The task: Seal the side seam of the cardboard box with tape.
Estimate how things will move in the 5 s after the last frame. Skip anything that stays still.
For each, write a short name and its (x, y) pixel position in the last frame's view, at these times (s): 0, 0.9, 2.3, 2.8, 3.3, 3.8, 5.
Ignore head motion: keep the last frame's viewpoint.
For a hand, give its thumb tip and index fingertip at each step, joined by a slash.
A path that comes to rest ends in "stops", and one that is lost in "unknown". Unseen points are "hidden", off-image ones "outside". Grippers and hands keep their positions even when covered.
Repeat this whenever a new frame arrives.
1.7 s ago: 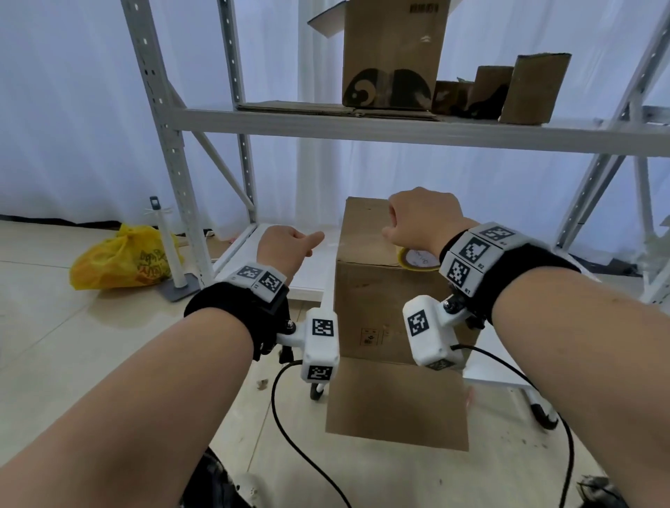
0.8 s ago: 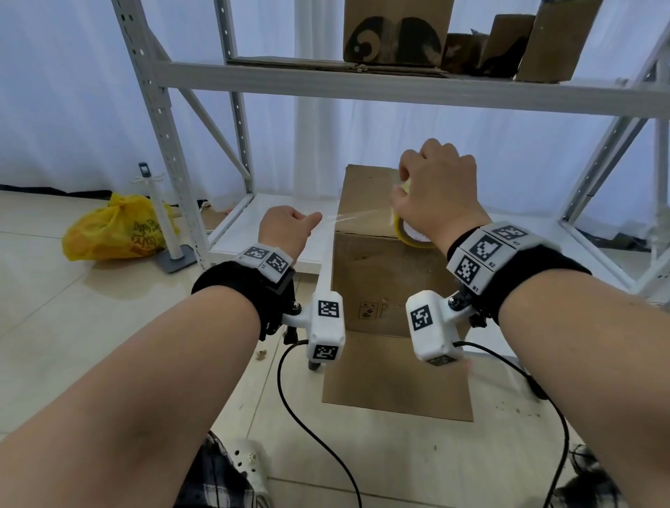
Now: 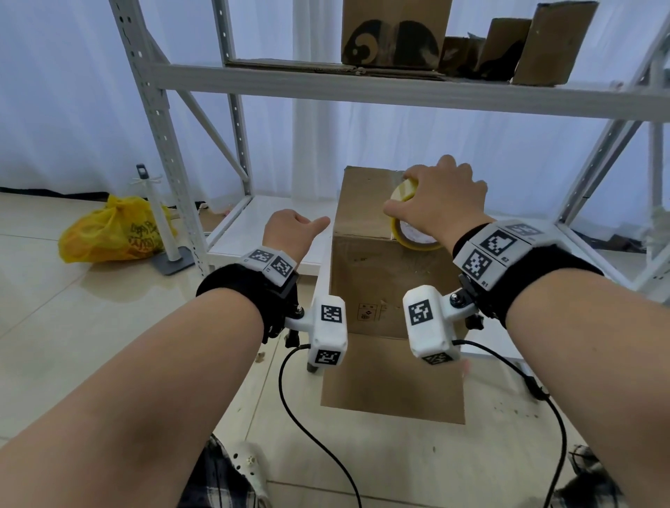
yellowish roll of clear tape: (414, 215) (397, 215) (387, 216) (384, 218) stops
left hand: (327, 215)/(310, 228) (319, 219)/(304, 230) (315, 217)/(304, 227) (315, 236)/(309, 251) (312, 225)/(301, 239) (322, 248)/(321, 261) (320, 257)/(313, 272)
right hand: (385, 201)/(407, 175) (373, 217)/(398, 179) (370, 216)/(391, 180) stops

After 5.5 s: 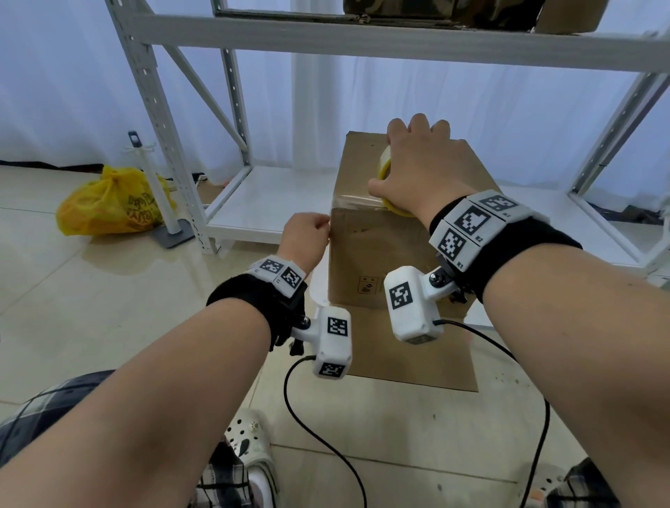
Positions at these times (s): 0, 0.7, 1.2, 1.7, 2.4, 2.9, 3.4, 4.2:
yellowish roll of clear tape: (390, 182) (393, 179) (393, 180) (395, 179) (400, 181) (417, 177) (393, 138) (412, 177)
left hand: (325, 228)/(335, 235) (322, 206)/(339, 189) (335, 220)/(342, 192) (342, 214)/(345, 193) (338, 207)/(339, 208) (338, 210)/(356, 192) (340, 213)/(347, 183) (343, 211)/(357, 195)
right hand: (375, 183)/(393, 141) (374, 180)/(396, 139) (373, 180)/(394, 139) (373, 180)/(395, 137) (372, 176)/(401, 137) (397, 148)/(440, 134) (367, 112)/(416, 84) (384, 171)/(425, 136)

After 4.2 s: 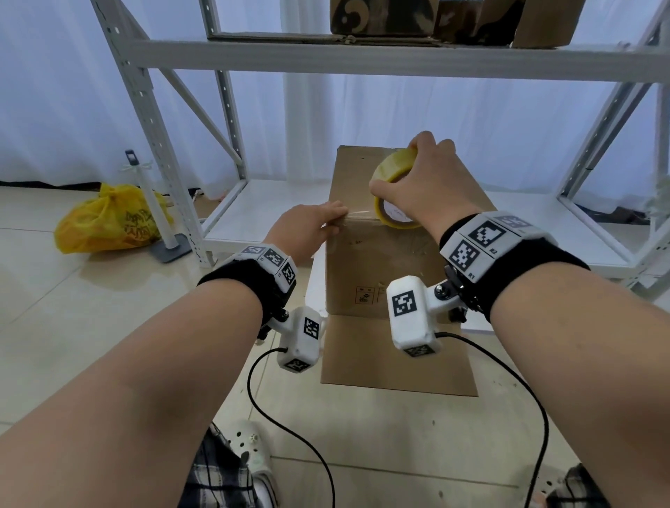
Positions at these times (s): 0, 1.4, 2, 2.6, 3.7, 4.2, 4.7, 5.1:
yellowish roll of clear tape: (398, 189) (452, 190) (442, 189) (441, 189) (416, 179) (407, 186) (418, 185) (425, 181)
left hand: (334, 222)/(347, 206) (359, 237)/(359, 216) (407, 249)/(397, 209) (366, 231)/(363, 218) (366, 225)/(376, 199) (365, 224)/(379, 204) (350, 227)/(356, 205) (365, 234)/(377, 199)
right hand: (370, 183)/(409, 149) (426, 184)/(477, 154) (411, 189)/(467, 151) (424, 163)/(462, 143) (449, 174)/(449, 154) (400, 185)/(421, 141) (397, 158)/(439, 152) (407, 155)/(451, 141)

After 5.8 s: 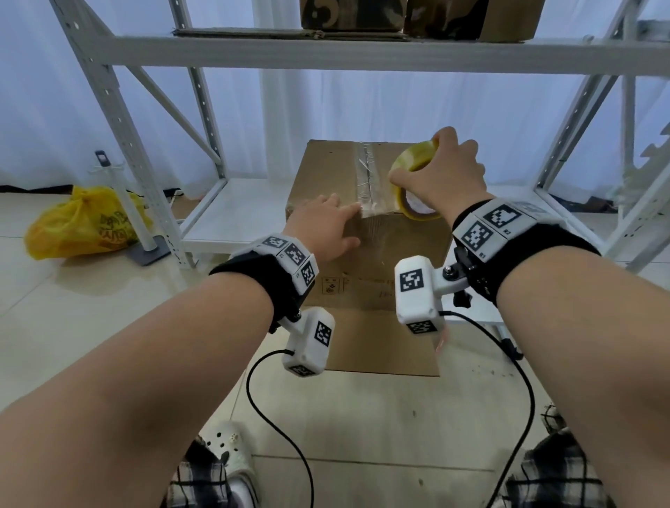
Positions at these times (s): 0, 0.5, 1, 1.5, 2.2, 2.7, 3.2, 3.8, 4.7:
yellowish roll of clear tape: (417, 182) (415, 182) (419, 181) (456, 169) (466, 183) (453, 182) (451, 182) (469, 181) (480, 177)
left hand: (360, 235)/(359, 201) (343, 229)/(346, 201) (356, 219)/(371, 202) (365, 225)/(371, 196) (400, 240)/(398, 197) (396, 234)/(396, 194) (388, 228)/(386, 194) (398, 230)/(402, 195) (417, 236)/(416, 192)
right hand: (391, 173)/(433, 145) (392, 164)/(427, 146) (400, 152)/(447, 133) (427, 157)/(478, 133) (440, 166)/(487, 149) (431, 156)/(482, 147) (429, 165)/(478, 158) (442, 171)/(492, 152) (455, 164)/(508, 148)

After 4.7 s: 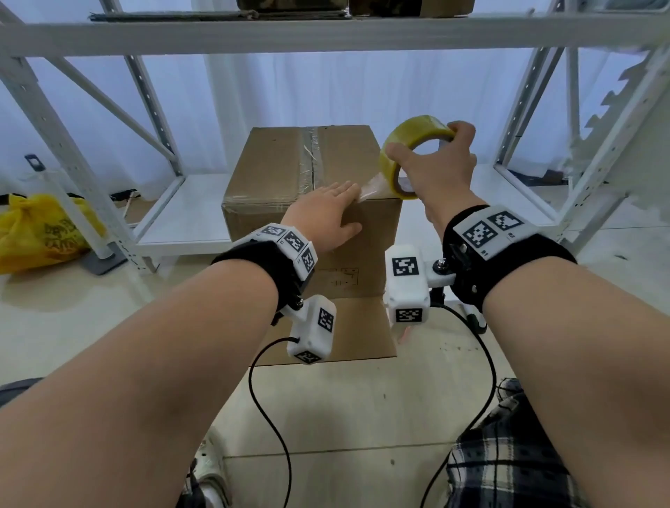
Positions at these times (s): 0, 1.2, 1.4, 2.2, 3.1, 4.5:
yellowish roll of clear tape: (417, 157) (429, 180) (430, 181) (455, 189) (420, 235) (407, 213)
large brown cardboard box: (313, 235) (307, 233) (307, 232) (310, 231) (309, 228) (330, 226)
left hand: (361, 222)/(358, 177) (378, 225)/(366, 182) (383, 230)/(374, 179) (403, 232)/(399, 181) (390, 222)/(388, 179) (269, 220)/(271, 185)
right hand: (389, 146)/(442, 126) (421, 157)/(456, 167) (415, 155)/(455, 168) (432, 167)/(477, 166) (408, 209)/(435, 209) (299, 212)/(289, 189)

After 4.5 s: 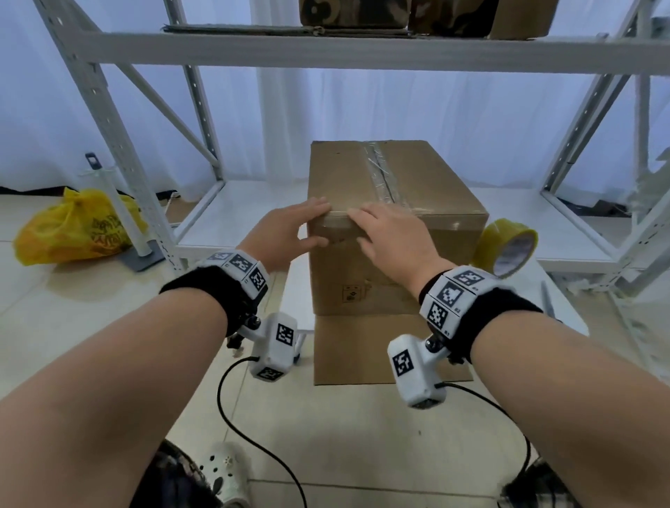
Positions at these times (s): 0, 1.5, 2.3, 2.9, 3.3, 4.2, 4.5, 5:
large brown cardboard box: (389, 251) (384, 246) (385, 245) (371, 245) stops
left hand: (326, 240)/(330, 203) (319, 242)/(328, 201) (361, 216)/(359, 205) (353, 215)/(338, 209) (357, 212)/(352, 202) (345, 215)/(356, 198) (355, 223)/(360, 197) (410, 212)/(403, 211)
right hand: (358, 234)/(349, 209) (345, 218)/(349, 192) (375, 208)/(380, 186) (360, 216)/(360, 193) (372, 215)/(371, 195) (379, 215)/(380, 194) (383, 239)/(384, 194) (414, 219)/(408, 198)

